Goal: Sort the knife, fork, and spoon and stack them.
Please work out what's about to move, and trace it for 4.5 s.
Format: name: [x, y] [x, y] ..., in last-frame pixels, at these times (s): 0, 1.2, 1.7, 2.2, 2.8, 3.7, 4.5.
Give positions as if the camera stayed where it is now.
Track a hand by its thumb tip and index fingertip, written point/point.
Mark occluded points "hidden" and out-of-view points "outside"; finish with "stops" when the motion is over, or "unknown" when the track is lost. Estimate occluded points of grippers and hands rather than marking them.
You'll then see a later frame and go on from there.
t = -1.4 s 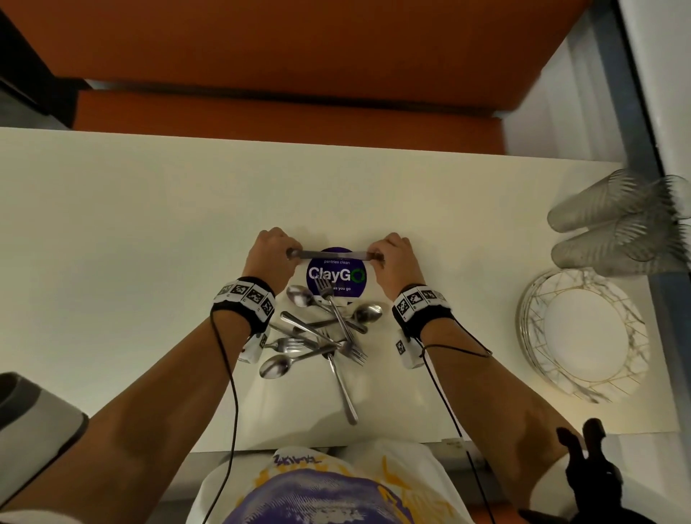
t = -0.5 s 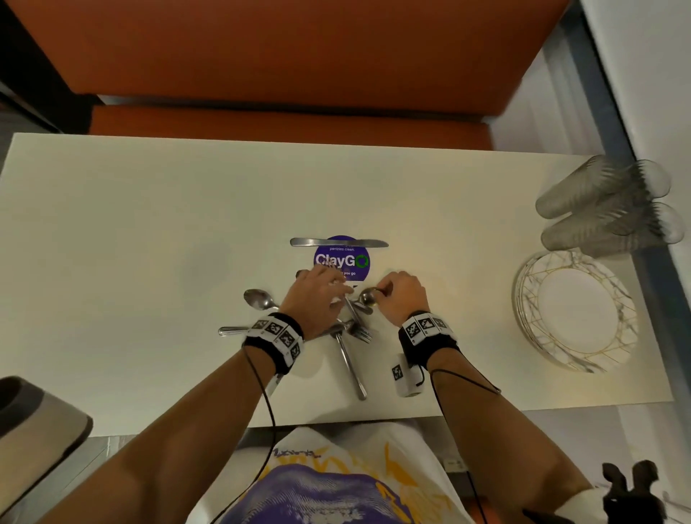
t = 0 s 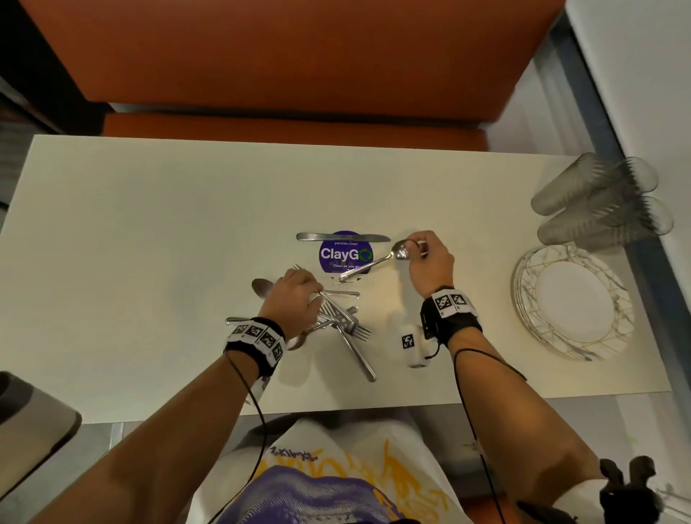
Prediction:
silver spoon: [378, 261] [212, 288] [228, 266] [243, 257] hidden hidden hidden
silver spoon: [329, 292] hidden [281, 269] [256, 276] hidden hidden hidden
silver spoon: [266, 290] [266, 290] [266, 290] [266, 290] [260, 293] [243, 274] hidden
silver spoon: [313, 328] [313, 328] [313, 328] [313, 328] [313, 328] [313, 328] [302, 338]
stack of silver spoons: hidden hidden hidden hidden [209, 282] [245, 261] [239, 315]
left hand: [318, 295]/[319, 290] [208, 300]/[223, 290] [228, 274]/[241, 267] [236, 266]/[257, 262] [207, 287]/[223, 282] [245, 265]/[265, 266] [235, 324]/[250, 325]
right hand: [412, 245]/[408, 241] [287, 283]/[284, 282] [261, 244]/[260, 241] [251, 233]/[251, 229] [264, 292]/[264, 280] [260, 235]/[262, 224] [290, 347]/[281, 340]

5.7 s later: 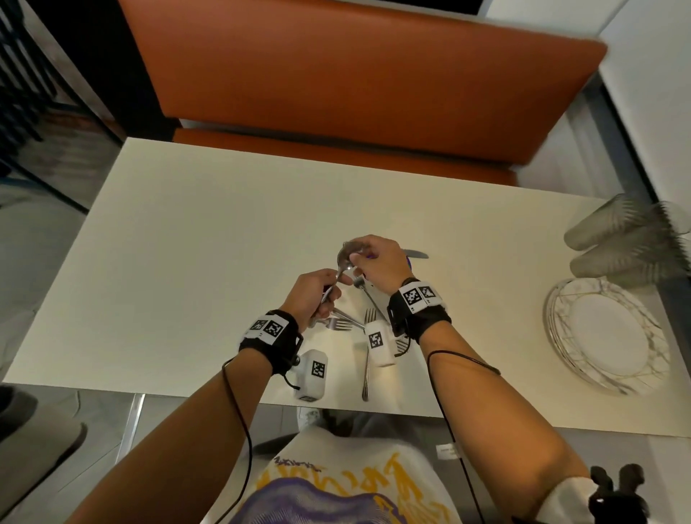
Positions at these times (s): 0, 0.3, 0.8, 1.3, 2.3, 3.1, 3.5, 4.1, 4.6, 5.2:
stack of silver spoons: [335, 281] [363, 263] [405, 247] [403, 250] [398, 264] stops
silver fork: [371, 300] [371, 300] [371, 300] [371, 300] [366, 299] [348, 265] [312, 285] [321, 292] [345, 261] hidden
silver fork: [364, 327] [364, 327] [364, 327] [364, 327] [364, 327] [364, 327] [364, 327] [368, 331] [393, 294] [365, 281]
left hand: [329, 278]/[348, 285] [351, 280]/[352, 275] [367, 259]/[370, 254] [361, 265]/[361, 262] [317, 287]/[324, 286] [324, 268]/[328, 271] [315, 273]/[318, 277] [322, 296]/[330, 290] [345, 264]/[350, 266] [360, 274]/[374, 277]
right hand: [356, 256]/[352, 247] [388, 253]/[385, 246] [417, 267]/[420, 267] [422, 269]/[424, 265] [376, 297]/[376, 300] [351, 264]/[349, 265] [355, 288]/[349, 282] [382, 342]/[382, 338] [403, 286]/[396, 280] [370, 257]/[387, 247]

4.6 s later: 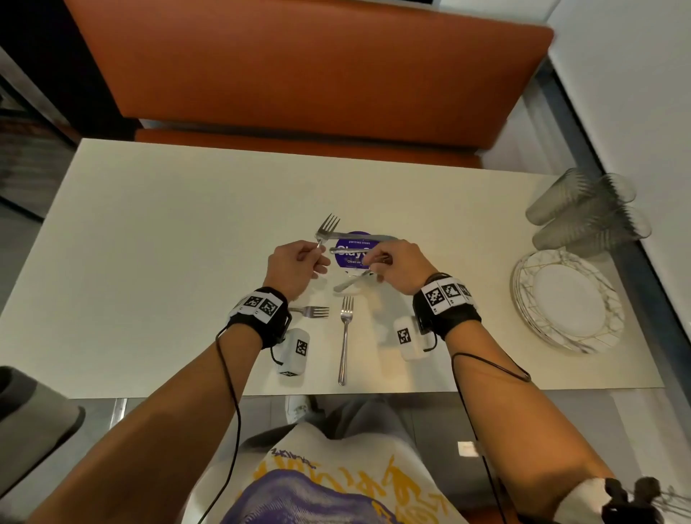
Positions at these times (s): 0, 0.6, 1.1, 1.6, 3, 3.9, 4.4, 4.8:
silver fork: [364, 274] [335, 264] hidden hidden hidden hidden hidden hidden
silver fork: [294, 310] [294, 310] [294, 310] [294, 310] [294, 310] [323, 275] hidden hidden
stack of silver forks: hidden [330, 272] [308, 265] [289, 271] [261, 279] [319, 279] [356, 274] [373, 264]
left hand: [315, 250]/[322, 252] [331, 259]/[345, 261] [304, 267]/[319, 272] [288, 282]/[304, 278] [256, 289]/[271, 298] [308, 286]/[325, 294] [336, 292]/[343, 285] [345, 268]/[348, 262]
right hand: [373, 267]/[367, 263] [339, 241]/[356, 230] [340, 251]/[345, 259] [353, 294]/[350, 293] [314, 295]/[322, 286] [347, 253]/[348, 246] [381, 259]/[377, 258] [402, 273]/[398, 268]

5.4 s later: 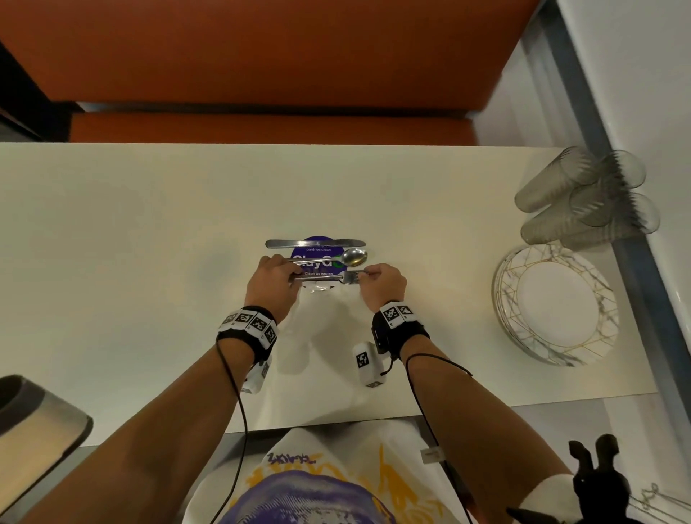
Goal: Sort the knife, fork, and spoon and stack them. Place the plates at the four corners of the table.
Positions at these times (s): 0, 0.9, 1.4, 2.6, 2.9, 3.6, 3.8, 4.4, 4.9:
stack of silver forks: [326, 278] [349, 281] stops
white gold-patterned plate: [557, 304] [557, 304] [553, 303] [343, 240] [402, 182] [411, 204] [414, 204] [411, 195] [410, 195]
white gold-patterned plate: hidden hidden hidden [315, 280] [266, 240] [264, 241] [274, 243] [303, 247] [345, 260]
left hand: [298, 284]/[298, 274] [484, 275]/[491, 276] [516, 290]/[490, 272] [258, 247]/[280, 253] [202, 246]/[211, 250] [219, 251]/[223, 256] [231, 249]/[231, 251] [257, 245]/[254, 247] [267, 255]/[283, 271]
right hand: [361, 275]/[365, 273] [564, 293]/[554, 283] [598, 307]/[605, 293] [402, 222]/[415, 216] [460, 183]/[456, 181] [450, 219]/[472, 207] [417, 243]/[423, 216] [417, 231]/[418, 215] [399, 235]/[405, 217]

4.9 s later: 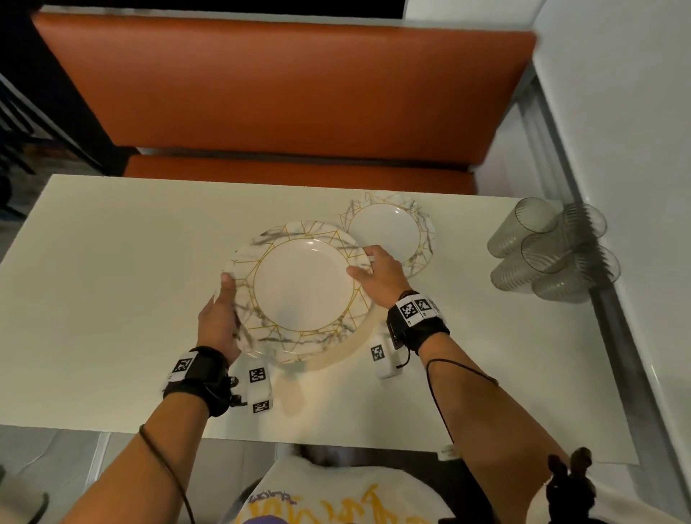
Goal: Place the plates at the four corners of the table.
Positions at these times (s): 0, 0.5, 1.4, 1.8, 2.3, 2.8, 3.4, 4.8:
white gold-patterned plate: [302, 285] [385, 367] [390, 380] [388, 381] stops
white gold-patterned plate: hidden [241, 348] [230, 365] [233, 363] [237, 322] [238, 306] [243, 292] [208, 223]
left hand: [223, 272]/[244, 290] [171, 340]/[188, 343] [155, 365]/[168, 367] [157, 359]/[172, 356] [164, 323]/[176, 324] [172, 306]/[188, 312] [173, 285]/[193, 302] [7, 254]/[36, 262]
right hand: [350, 267]/[363, 252] [439, 371]/[443, 359] [441, 394]/[453, 391] [445, 393]/[459, 387] [388, 294]/[393, 270] [383, 278]/[388, 259] [292, 273]/[305, 267] [245, 236]/[250, 245]

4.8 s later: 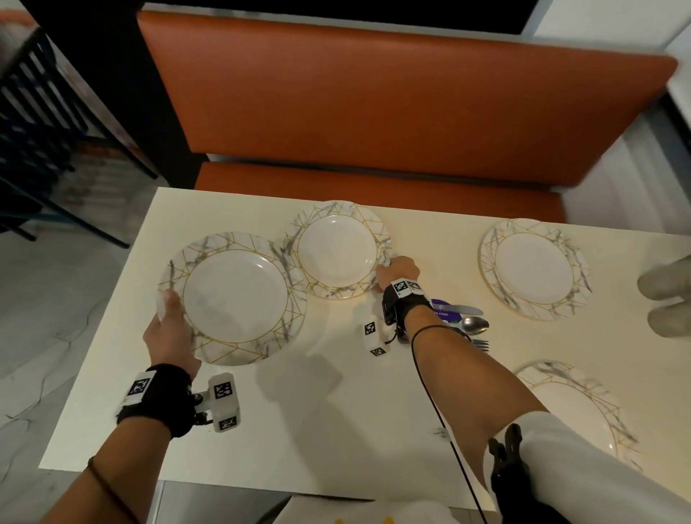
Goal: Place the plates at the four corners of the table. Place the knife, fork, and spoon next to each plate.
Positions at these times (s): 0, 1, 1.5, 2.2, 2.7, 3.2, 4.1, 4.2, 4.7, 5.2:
bunch of table knives: [451, 308] [451, 308] [451, 308] [451, 308] [440, 307] [433, 308] [427, 268] [418, 271] [373, 327] [335, 373]
silver table knife: hidden hidden hidden hidden hidden hidden hidden hidden [412, 338] [400, 413]
white gold-patterned plate: [234, 296] [325, 381] [313, 405] stops
left hand: [171, 293]/[185, 297] [276, 361]/[267, 369] [268, 377]/[260, 367] [322, 345]/[321, 332] [424, 305]/[423, 300] [431, 310]/[432, 305] [431, 279]/[428, 284] [428, 279]/[429, 285] [387, 335]/[384, 341] [343, 384]/[343, 390]
right hand: [378, 265]/[379, 275] [382, 368]/[383, 355] [369, 402]/[376, 385] [424, 359]/[423, 359] [486, 307]/[478, 306] [462, 307]/[459, 301] [464, 248]/[468, 231] [463, 247]/[465, 238] [418, 333]/[414, 337] [401, 407]/[407, 404]

